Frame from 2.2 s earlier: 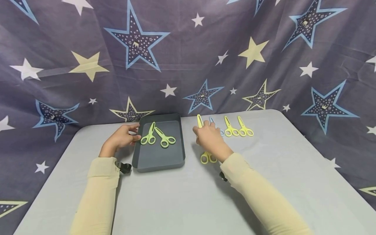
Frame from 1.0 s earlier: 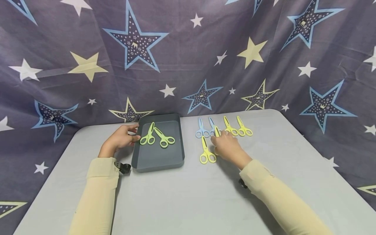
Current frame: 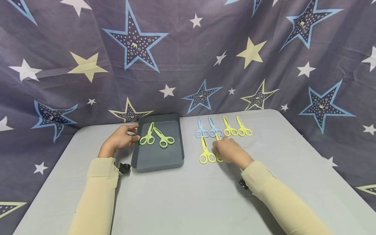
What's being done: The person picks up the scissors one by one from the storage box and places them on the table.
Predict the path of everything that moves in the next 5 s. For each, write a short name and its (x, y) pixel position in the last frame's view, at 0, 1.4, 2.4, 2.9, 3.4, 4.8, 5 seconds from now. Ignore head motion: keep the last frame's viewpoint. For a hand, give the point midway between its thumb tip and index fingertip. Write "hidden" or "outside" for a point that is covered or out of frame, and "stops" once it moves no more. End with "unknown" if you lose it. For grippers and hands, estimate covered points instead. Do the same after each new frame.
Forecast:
right hand: (214, 154) (196, 140) (159, 134) (153, 135) (152, 138) (156, 144) (156, 144)

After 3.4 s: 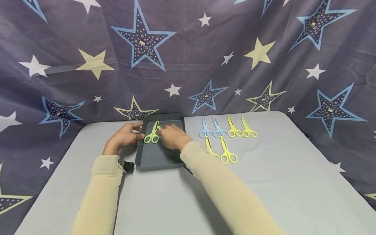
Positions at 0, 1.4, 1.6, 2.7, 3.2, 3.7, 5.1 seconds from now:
green scissors: (163, 133) (165, 138) (166, 138) (167, 139) (168, 139) (168, 135) (197, 126)
right hand: (157, 137) (161, 143) (160, 143) (160, 146) (160, 145) (161, 141) (191, 135)

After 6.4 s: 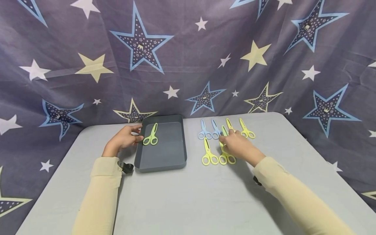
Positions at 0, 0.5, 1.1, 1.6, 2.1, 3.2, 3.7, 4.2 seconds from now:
green scissors: (226, 136) (235, 142) (239, 148) (239, 149) (239, 149) (237, 151) stops
right hand: (219, 145) (229, 150) (234, 154) (234, 156) (233, 156) (214, 141) (189, 136) (174, 134)

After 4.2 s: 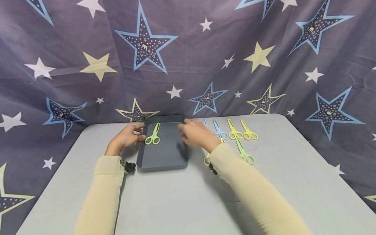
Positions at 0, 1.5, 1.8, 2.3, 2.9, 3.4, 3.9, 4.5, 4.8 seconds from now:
green scissors: (154, 134) (154, 135) (155, 135) (158, 143) (157, 144) (159, 145) (160, 146) stops
right hand: (176, 134) (154, 144) (155, 145) (165, 147) (152, 145) (157, 151) stops

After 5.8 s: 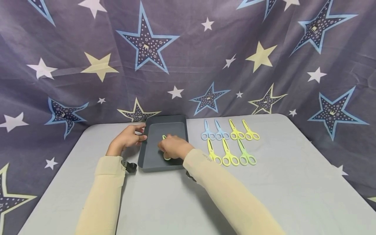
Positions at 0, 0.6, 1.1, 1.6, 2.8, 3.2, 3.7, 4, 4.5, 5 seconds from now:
green scissors: (166, 146) (167, 146) (168, 146) (170, 146) (186, 131) (196, 129) (210, 130) (221, 131) (235, 134) (251, 141)
right hand: (162, 154) (163, 153) (162, 153) (164, 153) (180, 140) (190, 139) (203, 140) (215, 142) (229, 145) (243, 151)

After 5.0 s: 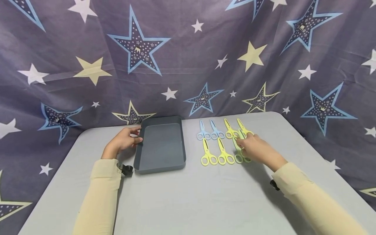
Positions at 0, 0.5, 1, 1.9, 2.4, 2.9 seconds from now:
green scissors: (244, 140) (253, 146) (254, 150) stops
right hand: (237, 150) (247, 154) (249, 157) (250, 158) (249, 158) (242, 149)

